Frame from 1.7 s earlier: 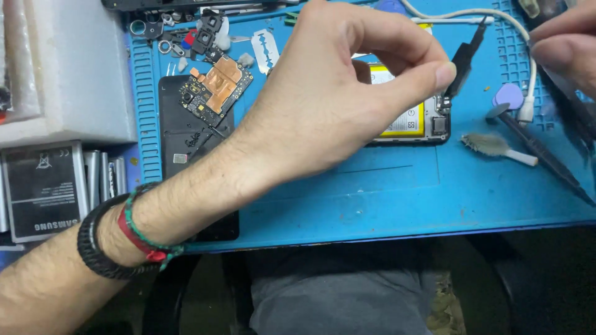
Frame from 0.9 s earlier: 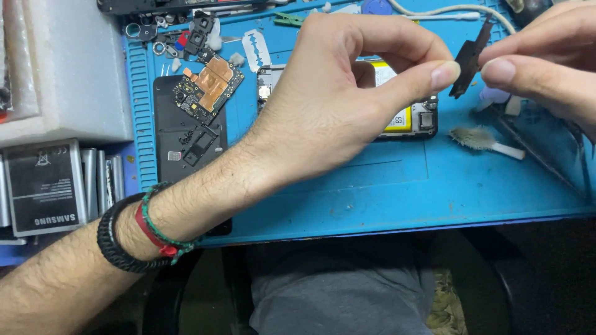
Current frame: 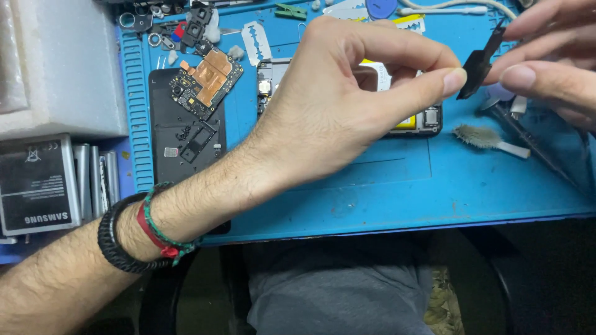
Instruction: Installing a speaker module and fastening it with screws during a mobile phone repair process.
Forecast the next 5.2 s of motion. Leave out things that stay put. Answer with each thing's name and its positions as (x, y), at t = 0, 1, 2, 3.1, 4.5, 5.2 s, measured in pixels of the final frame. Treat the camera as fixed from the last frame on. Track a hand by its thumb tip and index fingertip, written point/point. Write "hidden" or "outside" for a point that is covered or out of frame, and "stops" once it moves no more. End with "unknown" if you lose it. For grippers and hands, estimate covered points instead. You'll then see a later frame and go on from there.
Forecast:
black speaker module: (478, 65) hidden (450, 80) (442, 70) (432, 80) (432, 80)
small white-handled brush: (491, 140) (491, 140) (491, 140) (491, 140) (512, 116) (510, 112)
left hand: (461, 73)/(459, 92) (445, 98)/(431, 99) (433, 83)/(418, 88) (420, 76)/(425, 92) (421, 86)/(402, 99) (420, 87)/(404, 99)
right hand: (502, 71)/(508, 35) (477, 77)/(467, 77) (548, 66)/(524, 52) (510, 124)/(520, 99) stops

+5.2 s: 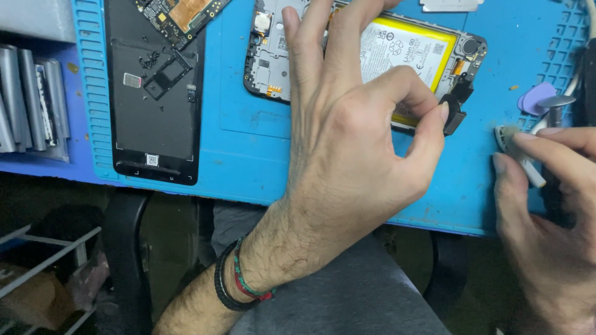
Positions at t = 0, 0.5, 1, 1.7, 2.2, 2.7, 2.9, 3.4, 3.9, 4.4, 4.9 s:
small white-handled brush: (517, 154) (518, 153) (526, 140) stops
left hand: (440, 104)/(417, 118) (437, 105)/(414, 119) (436, 104)/(413, 117) (433, 109)/(412, 119) (444, 99)/(430, 89) (447, 159)/(454, 129) (445, 154)/(455, 126) (437, 161)/(449, 134) (439, 156)/(449, 127) (438, 153)/(453, 126) (436, 161)/(451, 128)
right hand: (508, 154)/(529, 134) (508, 157)/(528, 134) (510, 178)/(521, 141) (452, 144)/(444, 132) (449, 148)/(441, 136) (449, 163)/(446, 148) (451, 178)/(450, 157) (489, 134)/(476, 102) (492, 141)/(472, 103) (488, 148)/(472, 99) (488, 145)/(468, 100)

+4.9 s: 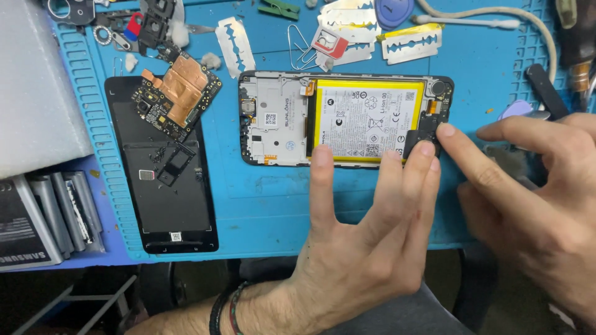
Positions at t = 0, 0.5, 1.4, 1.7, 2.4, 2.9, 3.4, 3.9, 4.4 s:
black speaker module: (426, 130) (426, 131) (422, 133) (421, 135) (419, 137) (428, 131) (435, 132) (419, 150) (419, 150)
left hand: (424, 200)/(433, 163) (420, 199)/(428, 164) (419, 213)/(430, 160) (423, 212)/(428, 162) (413, 200)/(427, 150) (405, 227)/(432, 164) (403, 224)/(438, 167) (369, 231)/(435, 177) (399, 221)/(419, 169)
right hand: (475, 164)/(446, 126) (476, 149)/(444, 123) (452, 173)/(437, 134) (487, 161)/(436, 132) (481, 144)/(420, 128) (525, 171)/(511, 102) (528, 179)/(441, 153) (497, 187)/(444, 151) (573, 152)/outside

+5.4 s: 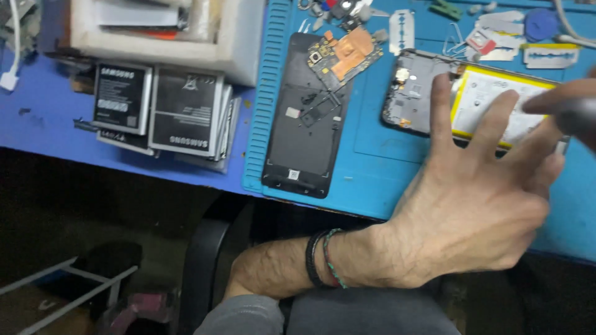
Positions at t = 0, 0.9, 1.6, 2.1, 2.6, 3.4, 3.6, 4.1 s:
black precision screwdriver with silver cap: (577, 116) (362, 151) (352, 123) outside outside outside outside outside
left hand: (524, 202)/(538, 162) (524, 208)/(516, 221) (509, 206)/(552, 167) (508, 224)/(564, 160) (513, 222)/(563, 157) (514, 214)/(560, 154) (512, 212)/(560, 153) (513, 205)/(562, 152)
right hand: (516, 115)/(478, 108) (366, 118)/(323, 126) (367, 122)/(352, 105) (593, 146)/(594, 140) (559, 151)/(561, 135) outside outside outside

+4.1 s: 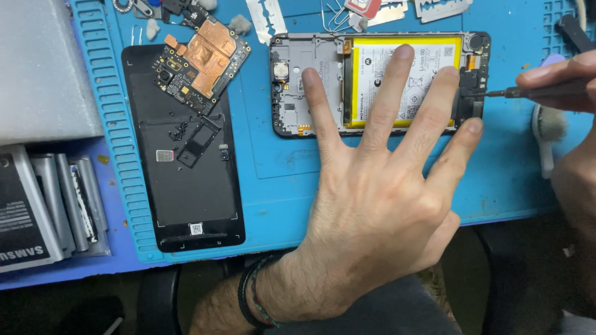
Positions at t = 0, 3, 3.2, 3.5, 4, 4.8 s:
black precision screwdriver with silver cap: (554, 91) hidden hidden (551, 80) (542, 78) outside
tiny black screw: (481, 93) hidden hidden (466, 96) (468, 96) hidden
left hand: (441, 190)/(473, 124) (445, 196)/(476, 127) (451, 179)/(478, 127) (445, 189)/(475, 126) (451, 176)/(478, 126) (476, 164)/(477, 167)

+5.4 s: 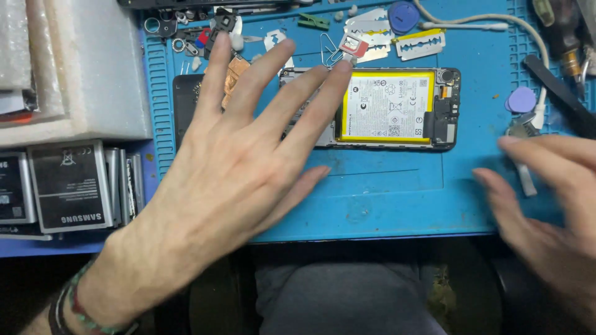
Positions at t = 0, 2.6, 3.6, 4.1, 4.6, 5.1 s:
phone motherboard with copper shielding: (233, 79) (233, 79) (253, 77) (397, 56) (350, 91) (381, 75)
left hand: (325, 171)/(344, 71) (293, 244)/(295, 236) (290, 247)/(303, 230) (296, 295)/(285, 285) (241, 158)/(217, 185) (226, 144)/(221, 187)
right hand: (493, 169)/(519, 130) (433, 96)/(401, 57) (290, 87)/(236, 45) (444, 54)/outside (372, 120)/(346, 56) (434, 81)/(424, 45)

